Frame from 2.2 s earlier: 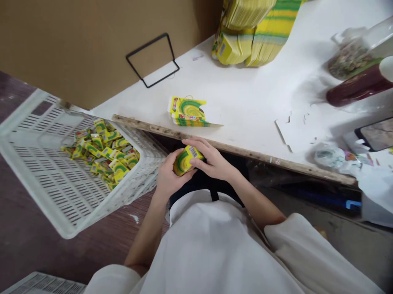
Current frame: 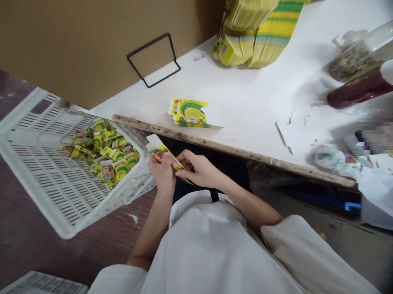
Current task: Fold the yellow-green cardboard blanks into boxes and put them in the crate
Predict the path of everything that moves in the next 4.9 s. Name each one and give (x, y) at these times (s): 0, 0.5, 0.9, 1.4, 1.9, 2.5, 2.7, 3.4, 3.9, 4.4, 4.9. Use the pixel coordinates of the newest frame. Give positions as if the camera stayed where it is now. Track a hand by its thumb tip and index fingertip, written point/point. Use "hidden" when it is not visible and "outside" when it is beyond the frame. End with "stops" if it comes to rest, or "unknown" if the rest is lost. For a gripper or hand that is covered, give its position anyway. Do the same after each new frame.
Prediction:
yellow-green cardboard box: (166, 158) (177, 170) (191, 155) (185, 160) (185, 157) (186, 159) (185, 157) (186, 160) (187, 160) (188, 160) (188, 156)
left hand: (167, 149)/(164, 158) (130, 154)/(161, 136) (200, 170)/(185, 148) (198, 170)/(180, 150) (191, 168)/(183, 149) (194, 168)/(187, 150) (192, 169)/(186, 148) (196, 170)/(188, 150) (196, 170)/(189, 150) (195, 171)/(189, 149) (196, 165)/(185, 145)
right hand: (175, 174)/(179, 166) (194, 158)/(186, 165) (188, 151)/(186, 128) (183, 173)/(171, 146) (189, 163)/(181, 160) (189, 161)/(187, 162) (188, 165)/(181, 153) (190, 164)/(187, 164) (190, 166)/(186, 164) (192, 166)/(185, 163) (194, 153)/(185, 136)

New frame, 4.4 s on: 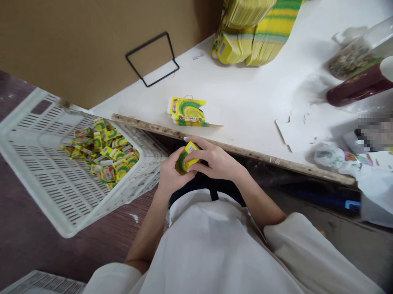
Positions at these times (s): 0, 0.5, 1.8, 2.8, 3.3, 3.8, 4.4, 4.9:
yellow-green cardboard box: (188, 110) (188, 110) (188, 108) (158, 157) (171, 154) (184, 156) (185, 156) (182, 157)
left hand: (194, 169)/(188, 148) (195, 164)/(184, 144) (139, 150)/(154, 146) (134, 158)/(161, 149) (138, 149)/(158, 143) (195, 172)/(180, 144) (191, 167)/(179, 144) (188, 168)/(182, 147)
right hand: (191, 164)/(184, 162) (192, 152)/(183, 135) (198, 117)/(200, 112) (168, 176)/(176, 159) (187, 156)/(182, 155) (189, 155)/(195, 124) (189, 153)/(181, 132) (188, 165)/(182, 158)

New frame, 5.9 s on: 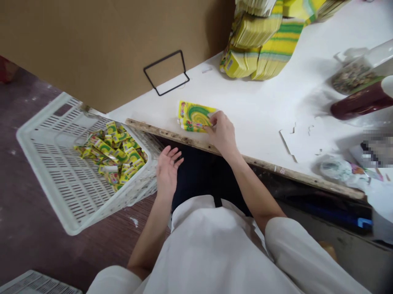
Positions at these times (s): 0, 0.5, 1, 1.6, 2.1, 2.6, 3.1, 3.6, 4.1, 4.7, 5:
yellow-green cardboard box: (198, 115) (160, 158) (174, 164) (173, 159) (178, 159) (189, 157) (195, 164) (192, 158) (189, 161) hidden hidden
left hand: (165, 154)/(170, 148) (150, 154)/(165, 149) (172, 163)/(180, 151) (175, 157)/(178, 155) (174, 155)/(173, 155) (197, 177)/(187, 152) (198, 175)/(194, 160) (193, 168)/(187, 151) (194, 171)/(189, 153) (147, 154)/(159, 150) (169, 155)/(177, 147)
right hand: (208, 127)/(211, 122) (179, 175)/(182, 168) (186, 170)/(190, 165) (182, 170)/(184, 157) (186, 162)/(188, 163) (195, 163)/(182, 159) (194, 163)/(184, 150) (198, 157)/(193, 136) (194, 168)/(188, 160) (206, 123)/(209, 120) (206, 127)/(209, 120)

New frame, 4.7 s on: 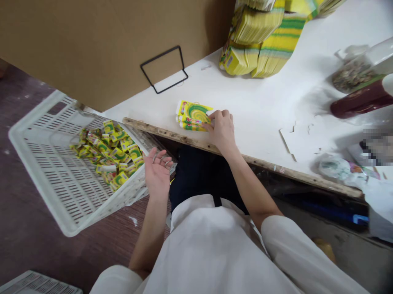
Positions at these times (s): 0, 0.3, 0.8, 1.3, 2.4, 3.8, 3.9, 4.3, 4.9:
yellow-green cardboard box: (196, 114) (198, 111) (162, 162) (177, 157) (192, 163) (111, 186) stops
yellow-green cardboard box: hidden hidden (196, 116) (196, 116) (196, 116) (196, 114) (197, 113) (158, 161) (176, 155)
left hand: (146, 155)/(157, 150) (168, 156)/(176, 147) (139, 158)/(165, 153) (144, 156)/(166, 148) (195, 173)/(186, 151) (156, 160)/(163, 152) (167, 159)/(172, 151) (149, 159)/(167, 149) (146, 158)/(163, 151)
right hand: (205, 123)/(208, 120) (205, 127)/(208, 119) (171, 186)/(176, 164) (195, 158)/(189, 160) (197, 162)/(188, 142) (206, 123)/(207, 118) (207, 124)/(207, 118) (174, 176)/(180, 161) (192, 159)/(189, 159)

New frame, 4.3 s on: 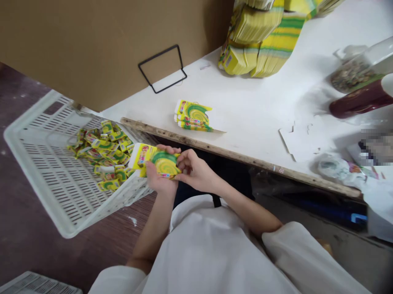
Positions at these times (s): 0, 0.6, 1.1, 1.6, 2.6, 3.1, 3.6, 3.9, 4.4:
yellow-green cardboard box: (157, 161) (175, 155) (187, 161) (189, 164) (187, 161) (98, 184) hidden hidden hidden
yellow-green cardboard box: (193, 114) (193, 114) (193, 114) (193, 114) (193, 114) (196, 114) (175, 140) (156, 167) (174, 158)
left hand: (147, 159)/(166, 149) (144, 159)/(162, 151) (199, 171)/(183, 150) (194, 175)/(186, 154) (193, 173)/(184, 156) (135, 162)/(144, 156) (169, 168)/(171, 146) (137, 169)/(165, 159) (153, 160)/(165, 151)
right hand: (174, 177)/(180, 161) (191, 159)/(188, 159) (191, 161)/(197, 132) (186, 172)/(181, 146) (192, 162)/(187, 144) (204, 121)/(207, 117) (188, 154)/(193, 144) (171, 188)/(176, 164) (194, 160)/(190, 163)

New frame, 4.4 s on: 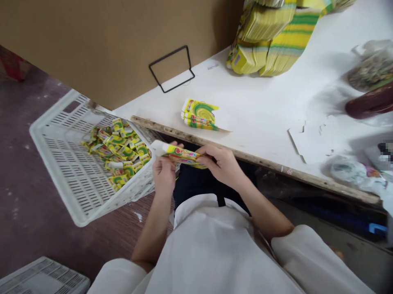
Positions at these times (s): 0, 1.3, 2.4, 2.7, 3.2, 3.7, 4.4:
yellow-green cardboard box: (179, 154) (195, 164) (196, 160) (193, 161) (123, 159) hidden hidden
yellow-green cardboard box: (200, 113) (200, 113) (200, 113) (200, 113) (200, 113) (200, 110) (180, 153)
left hand: (159, 156)/(170, 148) (203, 173)/(189, 150) (198, 171)/(195, 151) (197, 170)/(191, 150) (125, 159)/(130, 152) (159, 155)/(168, 143) (168, 157)/(177, 151)
right hand: (198, 158)/(194, 160) (199, 166)/(186, 146) (198, 170)/(192, 148) (198, 164)/(191, 142) (206, 125)/(208, 118) (209, 125)/(210, 118) (187, 163)/(188, 159)

